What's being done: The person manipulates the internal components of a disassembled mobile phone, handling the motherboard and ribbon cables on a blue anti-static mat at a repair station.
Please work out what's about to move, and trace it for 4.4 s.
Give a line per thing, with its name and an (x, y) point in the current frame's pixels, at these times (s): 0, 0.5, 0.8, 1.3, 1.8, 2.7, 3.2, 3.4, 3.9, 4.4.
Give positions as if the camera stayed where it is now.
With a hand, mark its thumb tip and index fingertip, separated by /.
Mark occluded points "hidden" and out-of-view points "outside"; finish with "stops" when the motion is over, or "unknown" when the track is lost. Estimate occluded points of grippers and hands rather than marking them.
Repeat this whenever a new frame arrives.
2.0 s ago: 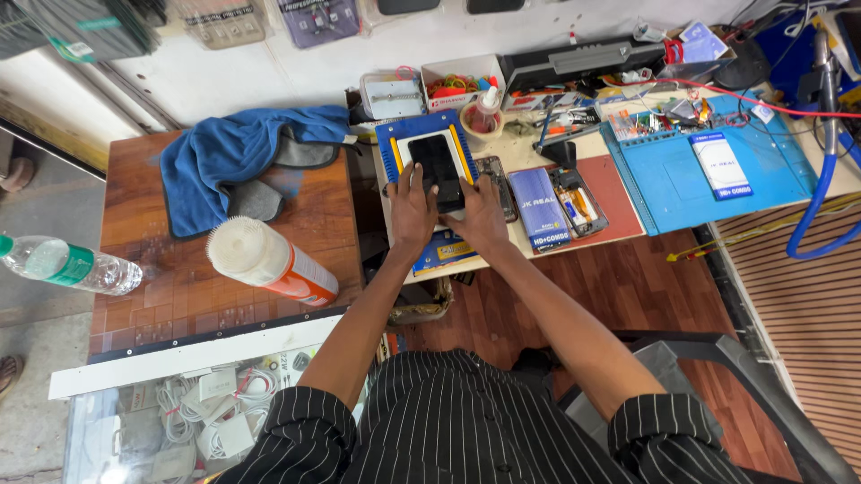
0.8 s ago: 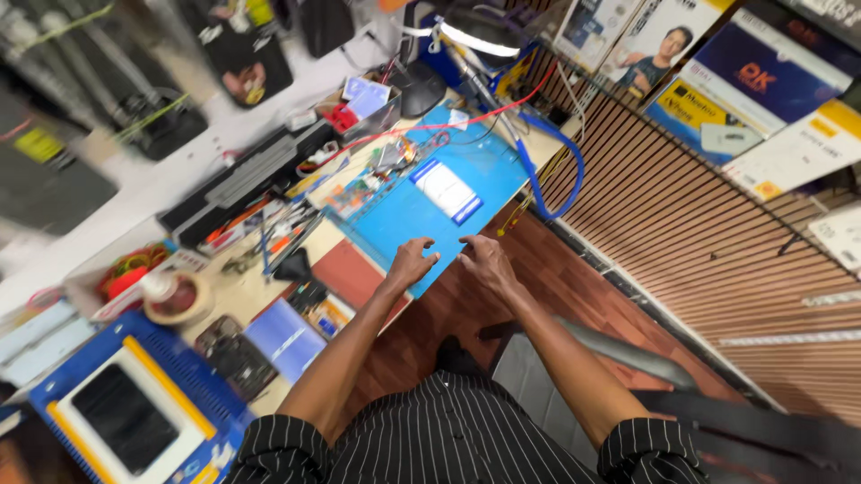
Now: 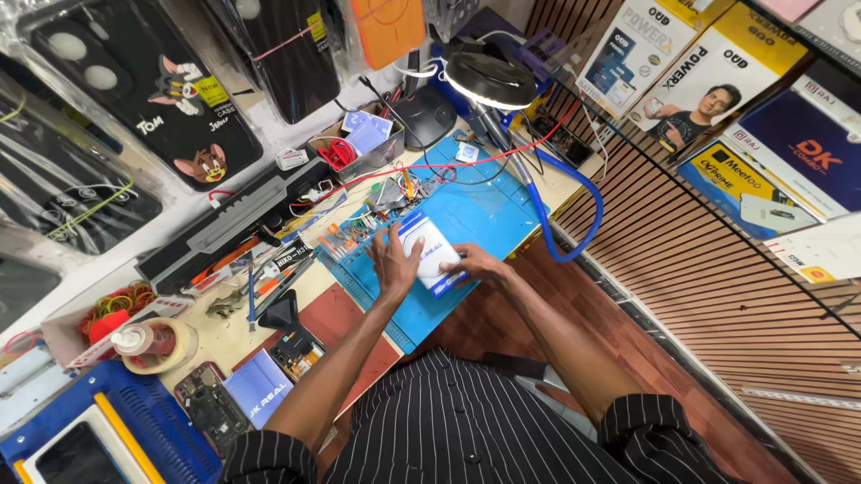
white and blue JK Real box: (430, 253) (352, 317) (364, 292) stops
left hand: (421, 245)/(396, 226) (341, 278)/(337, 275) (439, 290)/(430, 279) (504, 245)/(490, 242) (506, 235)/(492, 234) (496, 235)/(487, 234) (485, 232)/(483, 229) (463, 238)/(463, 232) (416, 240)/(416, 234) (333, 205)/(334, 204)
right hand: (442, 268)/(439, 260) (397, 297)/(400, 298) (511, 240)/(515, 229) (542, 217)/(546, 219) (544, 212)/(547, 207) (536, 209)/(531, 204) (492, 200)/(500, 200) (463, 185)/(467, 189) (416, 202)/(417, 198) (353, 214)/(344, 198)

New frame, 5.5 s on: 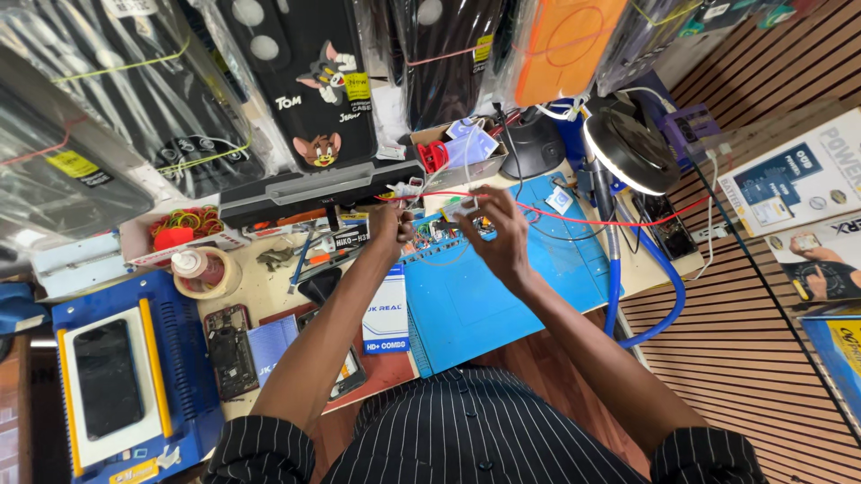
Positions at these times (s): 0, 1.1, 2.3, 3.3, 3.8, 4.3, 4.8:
white USB cable: (460, 202) (432, 194) (495, 413) (527, 342) (570, 304) (555, 299) (555, 260)
left hand: (399, 206)/(401, 205) (418, 259)/(431, 246) (496, 286)/(484, 309) (535, 319)/(545, 332) (560, 291)/(571, 323) (552, 280)/(572, 316) (556, 247)/(586, 269)
right hand: (460, 217)/(469, 209) (433, 211)/(430, 194) (549, 403)/(574, 388) (539, 306)/(536, 309) (605, 294)/(603, 290) (582, 296)/(571, 290) (579, 265)/(571, 264)

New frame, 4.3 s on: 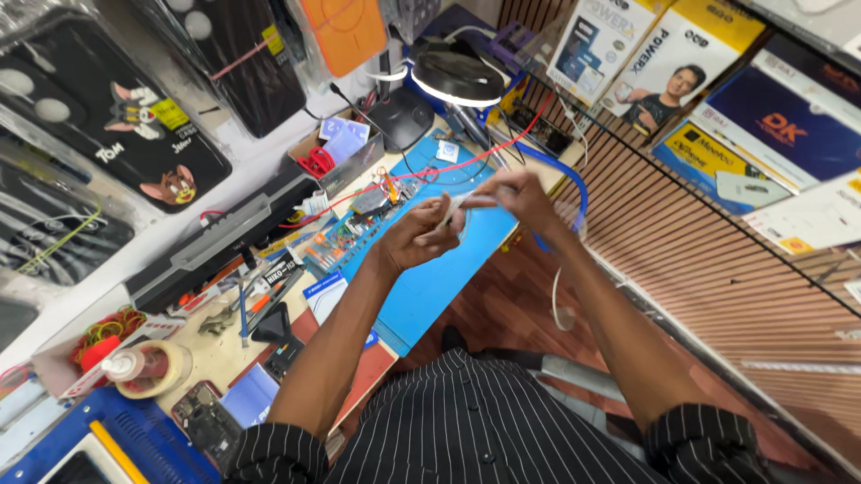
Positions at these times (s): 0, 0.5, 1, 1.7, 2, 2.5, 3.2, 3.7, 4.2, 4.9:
white USB cable: (455, 210) (445, 179) (451, 197) (368, 218) (322, 361) outside outside outside hidden hidden
left hand: (440, 194)/(468, 214) (435, 166)/(469, 173) (448, 201)/(466, 213) (370, 216)/(383, 230) (333, 363)/(340, 372) outside outside outside outside (396, 270)/(385, 267)
right hand: (478, 197)/(469, 197) (470, 174)/(464, 177) (490, 157)/(479, 160) (378, 244)/(372, 227) (320, 391)/(302, 390) outside outside outside outside (351, 244)/(350, 240)

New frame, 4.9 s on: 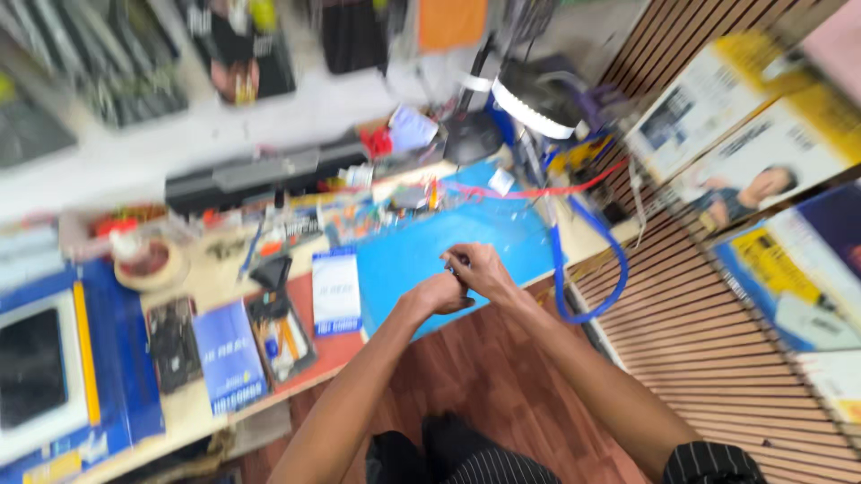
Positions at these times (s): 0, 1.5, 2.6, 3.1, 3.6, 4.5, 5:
long black and grey speaker: (266, 179) (266, 179) (266, 179) (277, 179) (296, 186) (413, 285) (456, 298)
red charging cable: (518, 195) (518, 195) (487, 229) (493, 215) (511, 226) (558, 262) (530, 267)
left hand: (470, 310)/(457, 303) (384, 217)/(374, 219) (319, 239)/(317, 242) (338, 210)/(318, 186) (321, 205)/(331, 170) (429, 304)/(440, 267) (483, 312)/(480, 271)
right hand: (445, 258)/(443, 254) (439, 183)/(441, 188) (385, 231)/(382, 226) (385, 213)/(391, 214) (416, 213)/(420, 209) (497, 242)/(491, 242) (517, 264)/(524, 257)

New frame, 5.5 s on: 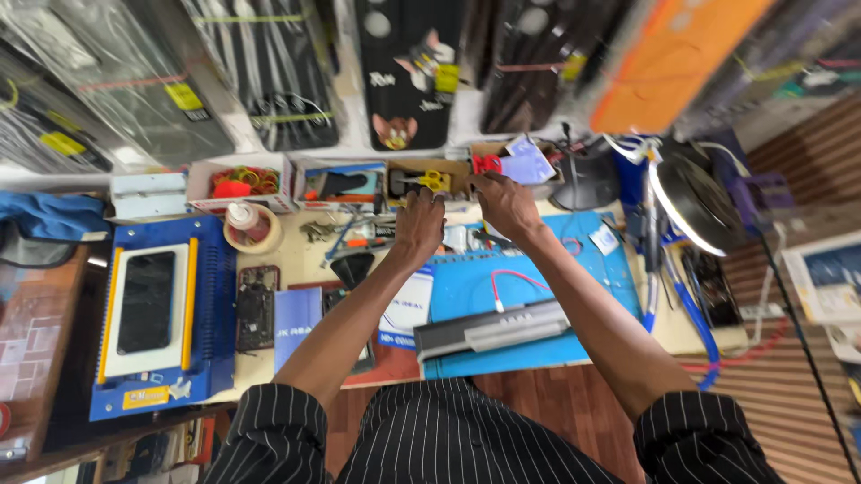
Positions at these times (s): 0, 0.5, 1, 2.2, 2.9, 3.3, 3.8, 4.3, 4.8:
left hand: (439, 220)/(437, 209) (427, 208)/(428, 207) (428, 203)/(429, 204) (419, 180)/(421, 182) (457, 248)/(461, 230) (468, 248)/(464, 237) (471, 249)/(462, 239) (476, 251)/(465, 237) (477, 249)/(472, 237)
right hand: (482, 195)/(472, 183) (440, 138)/(436, 125) (438, 131)/(433, 114) (479, 161)/(480, 149) (487, 230)/(497, 217) (535, 245)/(544, 252) (544, 238)/(549, 243) (546, 234)/(551, 238) (539, 236)/(548, 241)

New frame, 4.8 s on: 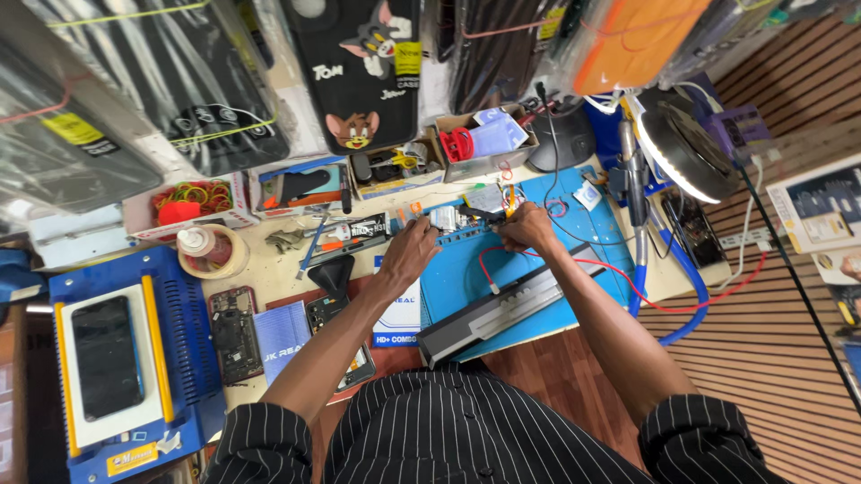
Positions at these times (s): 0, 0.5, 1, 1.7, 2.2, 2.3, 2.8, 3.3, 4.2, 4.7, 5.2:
long black and grey speaker: (506, 305) (506, 305) (506, 305) (506, 305) (506, 305) (506, 305) (506, 305) (485, 307) (502, 299) stops
red charging cable: (605, 266) (605, 266) (605, 266) (605, 266) (605, 266) (605, 266) (605, 266) (611, 295) (639, 292) (636, 299) (607, 291)
crumpled grey-green rag: (285, 239) (285, 239) (285, 239) (280, 237) (277, 235) (279, 210) (290, 170) stops
left hand: (435, 250)/(429, 237) (385, 249)/(384, 232) (325, 254)/(331, 242) (260, 265)/(254, 251) (271, 225)/(277, 234) (249, 213)/(262, 219) (359, 227)/(359, 235) (499, 314)/(494, 277) (495, 324)/(505, 292) (499, 320)/(505, 293) (504, 320)/(507, 276)
right hand: (496, 229)/(504, 232) (432, 246)/(420, 219) (396, 240)/(389, 222) (337, 280)/(315, 262) (339, 263)/(329, 252) (340, 261)/(329, 252) (396, 241)/(389, 234) (519, 267)/(517, 257) (540, 273)/(544, 271) (500, 253)/(498, 266) (490, 247)/(495, 260)

